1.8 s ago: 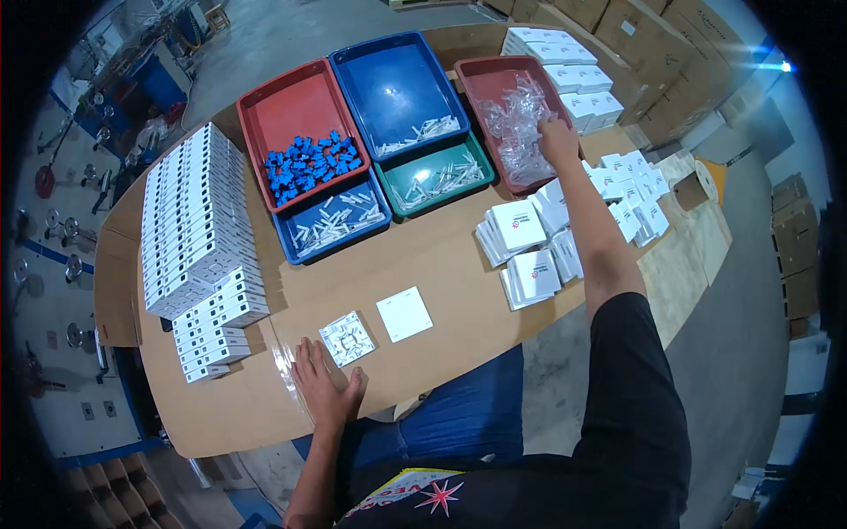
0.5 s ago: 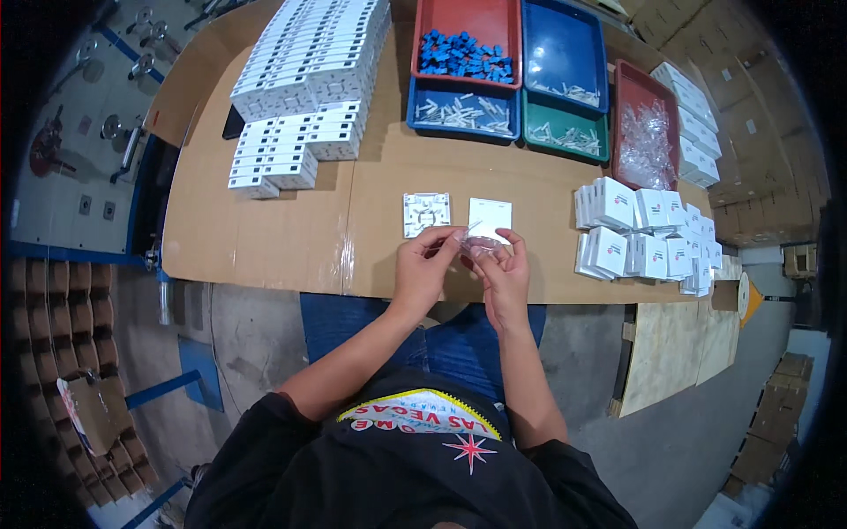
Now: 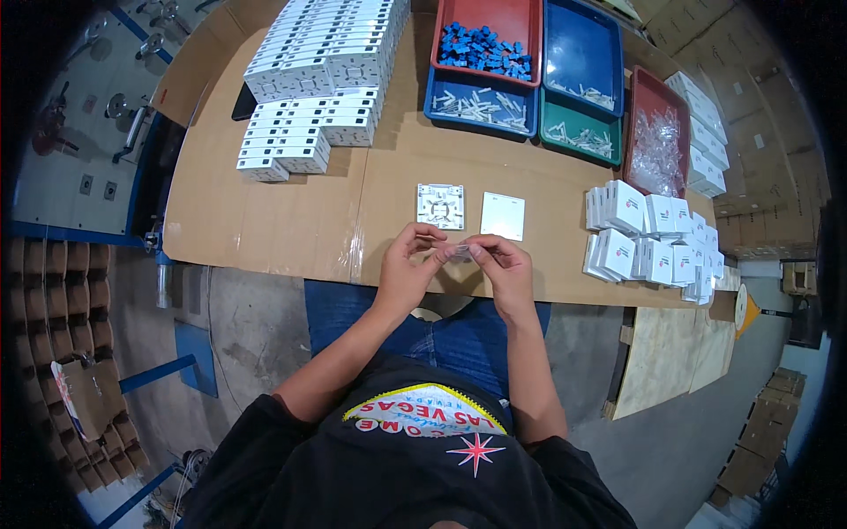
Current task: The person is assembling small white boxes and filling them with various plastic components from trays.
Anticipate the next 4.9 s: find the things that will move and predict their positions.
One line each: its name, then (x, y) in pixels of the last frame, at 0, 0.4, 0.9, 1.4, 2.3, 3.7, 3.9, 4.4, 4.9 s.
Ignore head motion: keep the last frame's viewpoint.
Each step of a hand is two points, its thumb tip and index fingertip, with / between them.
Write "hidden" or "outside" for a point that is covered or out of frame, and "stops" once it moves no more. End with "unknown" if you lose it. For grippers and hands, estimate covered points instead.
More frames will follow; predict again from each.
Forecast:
small clear plastic zip bag: (458, 251) (462, 254) (459, 259) (458, 261) (445, 267) (441, 271) (440, 273) (432, 259) (420, 252)
left hand: (453, 248)/(447, 241) (451, 251)/(450, 242) (441, 258)/(455, 241) (446, 262)/(463, 240) (442, 253)/(445, 252) (448, 288)/(454, 253) (448, 290)/(452, 259) (444, 273)/(441, 247) (431, 258)/(425, 238)
right hand: (471, 250)/(467, 242) (475, 249)/(475, 239) (472, 264)/(472, 249) (461, 266)/(465, 256) (465, 273)/(457, 270) (462, 275)/(456, 263) (460, 277)/(456, 269) (495, 248)/(488, 244) (584, 138)/(583, 133)

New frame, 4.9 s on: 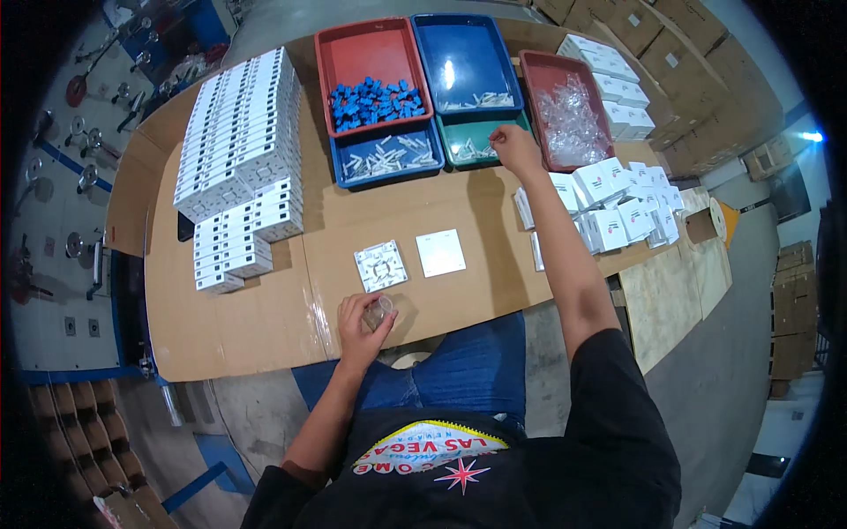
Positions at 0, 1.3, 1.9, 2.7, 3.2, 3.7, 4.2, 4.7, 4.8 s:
right hand: (493, 143)/(492, 138) (428, 251)/(428, 245) (396, 308)/(392, 302) (408, 156)/(407, 154) (405, 159)/(401, 155) (409, 187)/(409, 181) (396, 295)/(394, 289) (405, 288)/(402, 282) (411, 279)/(409, 272)

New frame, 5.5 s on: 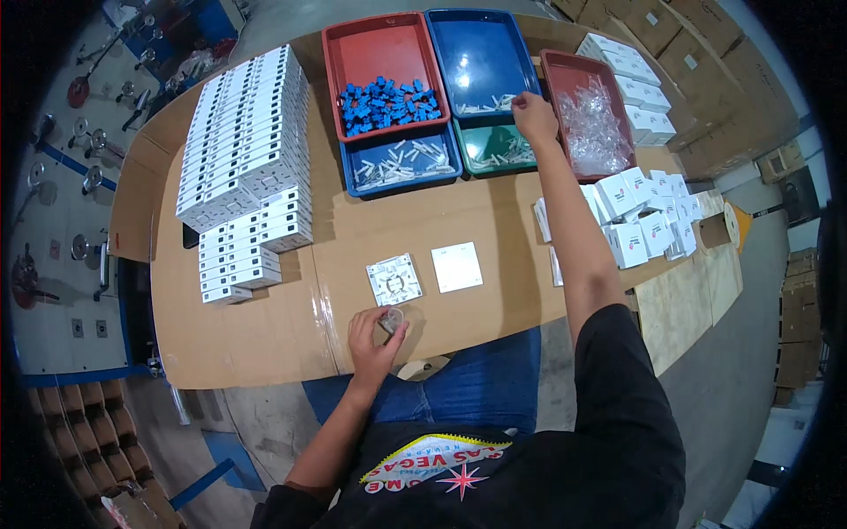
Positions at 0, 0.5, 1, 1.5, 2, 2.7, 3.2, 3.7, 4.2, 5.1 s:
small white plastic stick: hidden (495, 99) (496, 92) (419, 296) hidden hidden hidden hidden hidden hidden
small white plastic stick: hidden hidden hidden hidden hidden hidden hidden hidden (521, 136) (402, 310)
right hand: (514, 105)/(514, 103) (497, 100)/(498, 98) (495, 97)/(500, 94) (430, 292)/(425, 284) (414, 312)/(411, 305) (463, 232)/(463, 229) (517, 142)/(509, 142) (511, 152)/(507, 148) (513, 140)/(512, 140) (410, 314)/(411, 308)

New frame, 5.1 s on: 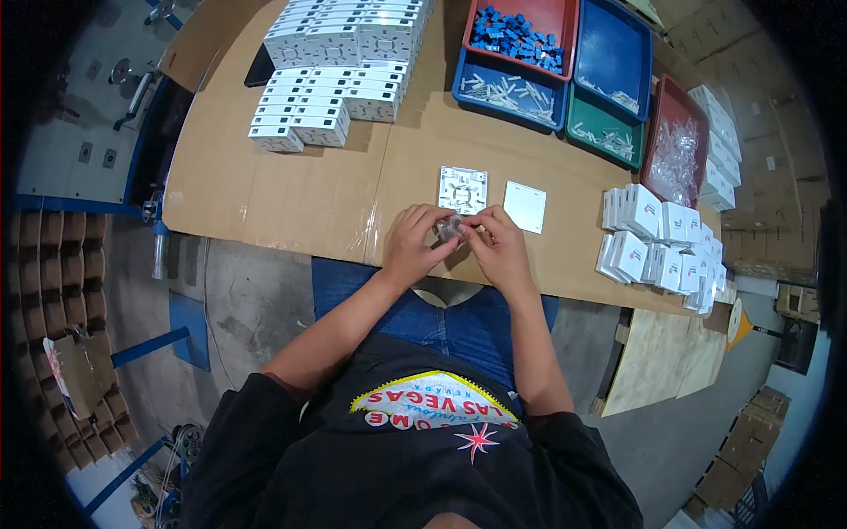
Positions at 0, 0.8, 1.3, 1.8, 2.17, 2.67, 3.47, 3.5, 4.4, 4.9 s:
small clear plastic zip bag: (449, 229) (445, 226) (445, 226) (449, 223) (446, 227) (448, 230) (453, 252) (453, 253) (455, 259) (469, 263)
small white plastic stick: hidden hidden hidden (533, 161) (464, 216) hidden hidden hidden hidden hidden
left hand: (456, 238)/(450, 214) (454, 234)/(445, 214) (455, 235)/(445, 213) (459, 233)/(448, 211) (457, 236)/(449, 210) (458, 240)/(453, 214) (448, 239)/(450, 235) (448, 239)/(450, 235) (441, 265)/(437, 246) (462, 273)/(460, 250)
right hand: (465, 229)/(467, 224) (544, 110)/(544, 108) (537, 103)/(533, 98) (533, 158)/(536, 154) (476, 220)/(478, 215) (459, 227)/(462, 220) (473, 250)/(473, 246) (474, 251)/(474, 246) (483, 267)/(482, 255) (491, 267)/(496, 269)

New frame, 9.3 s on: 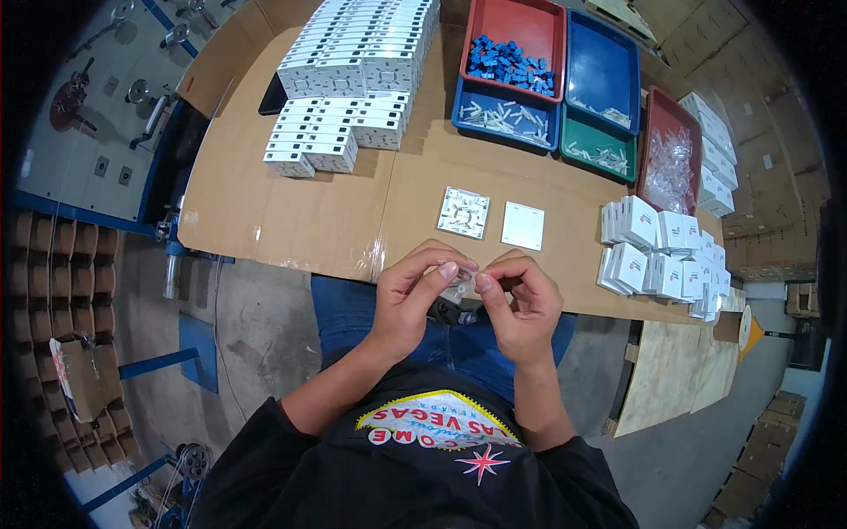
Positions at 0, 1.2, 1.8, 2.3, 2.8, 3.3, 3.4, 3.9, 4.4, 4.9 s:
small clear plastic zip bag: (458, 284) (454, 268) (453, 266) (449, 261) (445, 262) (445, 271) (446, 270) (454, 285) (457, 284) (467, 276)
left hand: (448, 268)/(469, 268) (437, 261)/(449, 247) (432, 254)/(440, 253) (455, 266)/(452, 249) (449, 265)/(452, 260) (434, 254)/(447, 257) (434, 252)/(446, 255) (451, 263)/(461, 265) (450, 261)/(461, 267) (461, 258)/(471, 256)
right hand: (478, 276)/(485, 278) (475, 274)/(481, 275) (469, 273)/(475, 270) (467, 270)/(470, 266) (464, 272)/(468, 271) (458, 278)/(460, 277) (460, 277)/(460, 278) (460, 282)/(468, 293) (464, 288)/(469, 297) (474, 276)/(481, 288)

